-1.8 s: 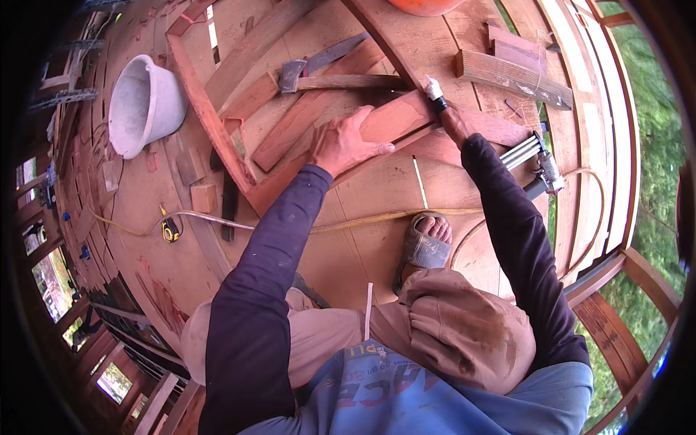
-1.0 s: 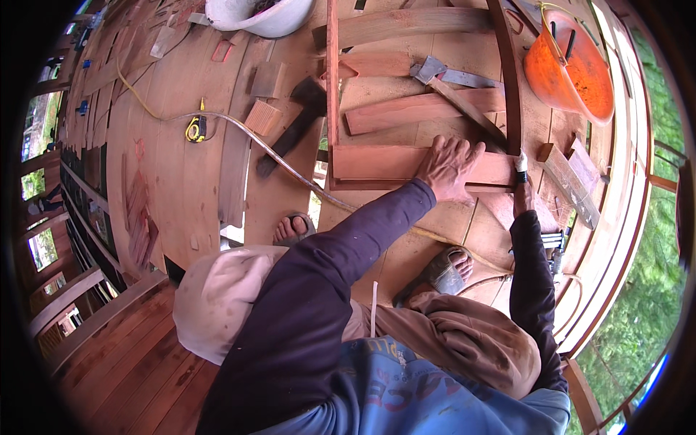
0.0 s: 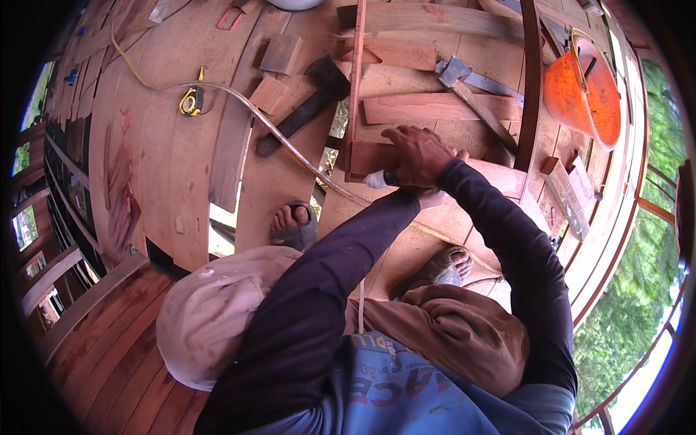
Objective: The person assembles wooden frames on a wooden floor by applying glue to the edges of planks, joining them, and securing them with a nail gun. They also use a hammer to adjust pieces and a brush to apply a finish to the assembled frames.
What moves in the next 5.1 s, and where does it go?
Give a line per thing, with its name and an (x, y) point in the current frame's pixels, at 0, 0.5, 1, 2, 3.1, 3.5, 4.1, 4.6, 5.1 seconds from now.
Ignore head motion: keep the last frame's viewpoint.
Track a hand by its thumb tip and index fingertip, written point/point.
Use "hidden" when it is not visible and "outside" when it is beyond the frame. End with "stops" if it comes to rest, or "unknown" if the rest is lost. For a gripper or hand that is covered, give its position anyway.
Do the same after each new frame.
pneumatic nail gun: (552, 255) (552, 255) (552, 255) (552, 255) (535, 262) (556, 267) (578, 215) (570, 192) (273, 191)
rectangular wooden frame: (440, 87) (441, 87) (442, 91) (469, 90) (454, 90) (460, 98) (457, 103) (452, 98) (455, 80)
short reddish wooden plank: (440, 172) (439, 173) (439, 172) (460, 174) (444, 175) (442, 180) (436, 181) stops
left hand: (454, 178)/(460, 150) (453, 179)/(461, 154) (452, 180)/(459, 154) (421, 199)/(434, 143) (465, 196)/(481, 160) (459, 197)/(474, 172) (457, 193)/(474, 173) (464, 194)/(478, 175) (475, 197)/(477, 181)
right hand: (398, 172)/(389, 133) (372, 177)/(374, 152) (370, 178)/(372, 151) (515, 224)/(515, 221) (520, 262)/(523, 271) (541, 264)/(545, 271) (550, 216)/(569, 201) (555, 202)/(569, 179) (393, 185)/(390, 143)

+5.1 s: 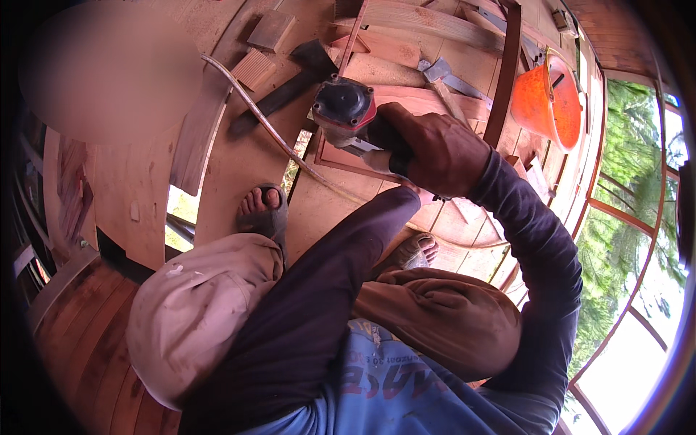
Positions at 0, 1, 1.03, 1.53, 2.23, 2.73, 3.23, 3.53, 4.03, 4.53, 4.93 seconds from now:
pneumatic nail gun: (357, 122) (345, 109) (348, 105) (344, 100) (328, 140) (376, 110) (399, 99) (372, 99) (362, 95) (359, 102) (358, 104)
rectangular wooden frame: (426, 76) (423, 84) (423, 84) (425, 79) (420, 85) (420, 85) (421, 85) (416, 84) stops
short reddish wooden plank: (397, 165) (384, 169) (384, 169) (381, 164) (378, 163) (375, 162) (374, 168) (372, 169) (372, 168) (372, 171) (369, 173)
left hand: (439, 184)/(440, 170) (434, 191)/(434, 181) (435, 192)/(434, 181) (434, 196)/(432, 183) (429, 199)/(423, 182) (431, 189)/(424, 168) (408, 178)/(401, 167) (411, 175)/(402, 168) (409, 171)/(400, 172) stops
right hand: (385, 161)/(384, 122) (376, 146)/(376, 112) (380, 142)/(379, 106) (366, 142)/(373, 105) (357, 175)/(362, 141) (402, 143)/(398, 104) (399, 114)/(405, 92) (380, 108)/(386, 95) (373, 108)/(380, 93) (366, 112)/(376, 104) (368, 110)/(372, 102)

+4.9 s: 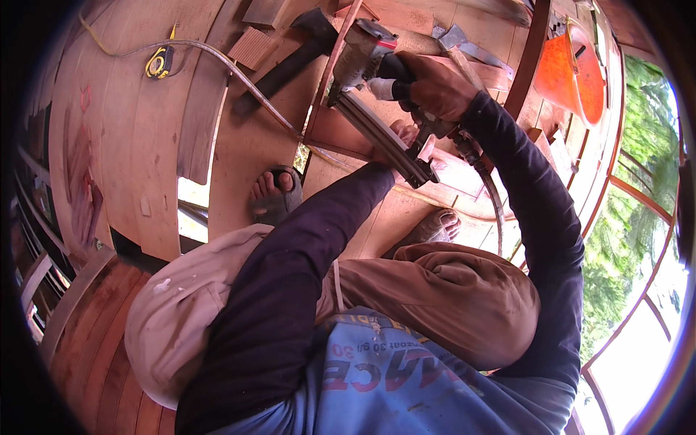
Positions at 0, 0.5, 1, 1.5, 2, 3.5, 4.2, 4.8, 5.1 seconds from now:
pneumatic nail gun: (375, 78) (547, 125) (543, 209) (520, 209) (504, 209) (501, 216) stops
rectangular wooden frame: (435, 60) (419, 75) (409, 72) (409, 66) (418, 63) (446, 39) (440, 43) stops
short reddish wooden plank: (389, 149) (377, 155) (371, 160) (364, 154) (372, 152) (399, 147) (407, 157) stops
left hand: (430, 145)/(419, 147) (424, 188)/(427, 145) (420, 186)/(436, 155) (416, 184)/(435, 153) (423, 189)/(439, 154) (266, 124)/(256, 101) (225, 162)/(220, 157) (163, 138)/(164, 135) (262, 42)/(258, 34)
right hand: (386, 83)/(390, 75) (535, 132)/(532, 116) (540, 217)/(536, 212) (519, 215)/(515, 211) (509, 214)/(504, 211) (515, 86)/(509, 82) (256, 83)/(249, 76) (300, 47)/(308, 43) (500, 67)/(509, 75)

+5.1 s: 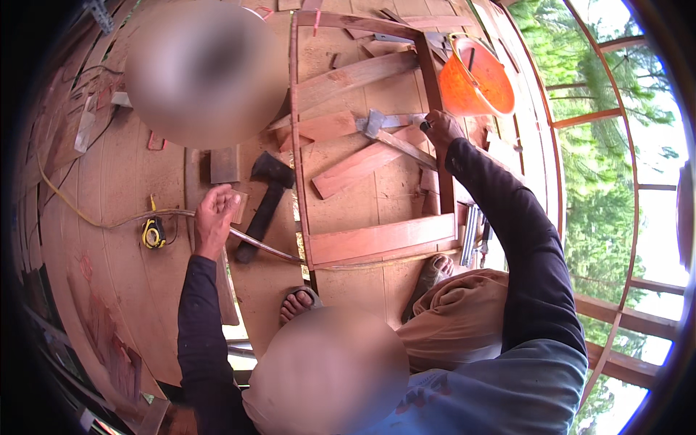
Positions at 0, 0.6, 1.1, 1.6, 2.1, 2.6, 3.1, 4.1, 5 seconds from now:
pneumatic nail gun: (474, 234) (474, 234) (467, 219) (471, 231) (460, 263) (458, 262) (459, 259) (476, 241) (448, 247)
rectangular wooden frame: (370, 136) (370, 136) (360, 140) (370, 150) (384, 151) (385, 156) (383, 157) (356, 169) (362, 160)
short reddish wooden plank: (383, 238) (383, 238) (383, 236) (384, 236) (395, 242) (397, 243) (396, 243) (379, 240) (379, 239)
left hand: (237, 198)/(228, 190) (414, 219)/(406, 193) (409, 247)/(413, 209) (413, 249)/(412, 216) (429, 257)/(427, 220) (431, 256)/(430, 221) (430, 256)/(429, 221) (410, 251)/(412, 219) (407, 250)/(408, 219)
right hand: (415, 123)/(424, 123) (477, 185)/(476, 181) (476, 229)/(481, 222) (485, 236)/(477, 235) (489, 268)/(480, 246) (486, 266)/(479, 243) (485, 263)/(482, 239) (489, 242)/(476, 243) (469, 247)/(462, 249)

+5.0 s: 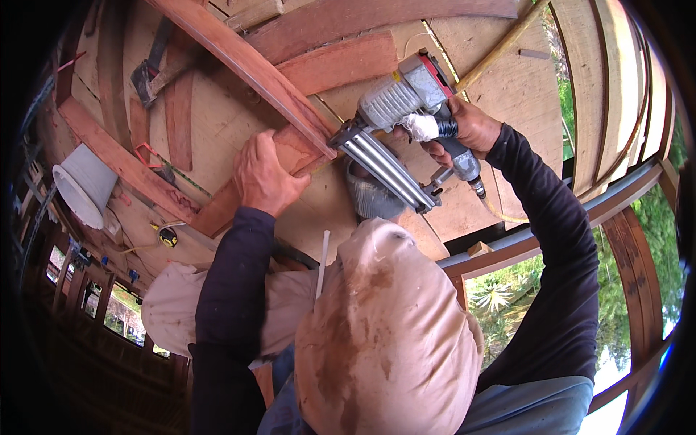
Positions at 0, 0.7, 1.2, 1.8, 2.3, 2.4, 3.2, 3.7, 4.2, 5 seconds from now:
pneumatic nail gun: (405, 114) (403, 114) (403, 115) (405, 116) (406, 116) (405, 117) (407, 114) (437, 114) (402, 105) (213, 327)
rectangular wooden frame: (179, 114) (185, 119) (185, 119) (185, 121) (187, 124) (188, 124) (183, 123) (190, 116) (200, 105) (168, 126)
short reddish wooden plank: (256, 176) (257, 178) (257, 177) (258, 176) (259, 175) (260, 175) (260, 173) (267, 160) (271, 166) (236, 195)
left hand: (302, 168)/(272, 132) (301, 168)/(271, 132) (301, 169)/(272, 131) (302, 168)/(272, 131) (303, 168)/(273, 130) (303, 168)/(273, 130) (305, 165)/(274, 126) (289, 180)/(265, 127) (192, 221)/(187, 212) (195, 236)/(194, 221)
right hand: (421, 130)/(408, 135) (420, 126)/(400, 131) (420, 125)/(401, 133) (424, 117)/(403, 133) (421, 120)/(400, 135) (419, 122)/(400, 134) (424, 128)/(417, 133) (470, 119)/(428, 124) (421, 156)/(413, 98) (231, 338)/(226, 316)

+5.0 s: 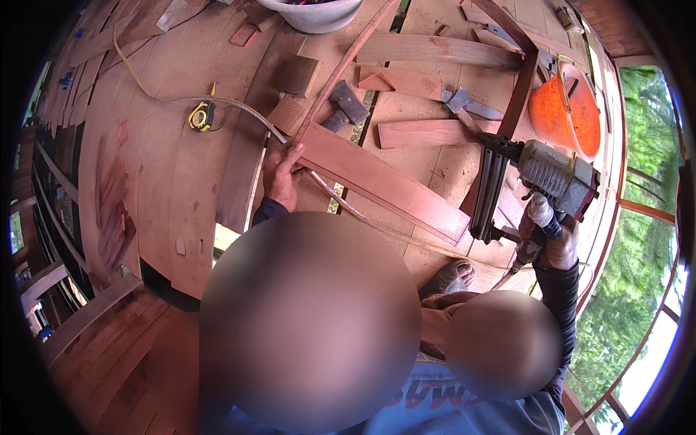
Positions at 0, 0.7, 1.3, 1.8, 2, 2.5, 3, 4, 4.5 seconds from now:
pneumatic nail gun: (542, 187) (566, 212) (593, 200) (515, 268) (495, 276) (557, 306) (569, 235) (572, 202) (561, 189)
rectangular wooden frame: (419, 109) (446, 51) (461, 71) (478, 72) (478, 73) (489, 91) (488, 95) (493, 101) (481, 94)
short reddish wooden plank: (383, 185) (322, 97) (365, 136) (387, 146) (388, 145) hidden hidden hidden hidden
left hand: (296, 147)/(296, 142) (252, 31)/outside (362, 142)/(311, 71) (383, 162)/(333, 81) (386, 168)/(333, 87) (411, 191)/(360, 109) (409, 194)/(358, 113) (418, 190)/(371, 111) (408, 179)/(359, 105)
right hand: (541, 205)/(536, 196) (561, 235)/(555, 223) (585, 237)/(581, 216) (511, 311)/(531, 234) (503, 322)/(517, 237) (562, 338)/(556, 260) (594, 316)/(570, 205) (592, 266)/(591, 185) (561, 274)/(556, 195)

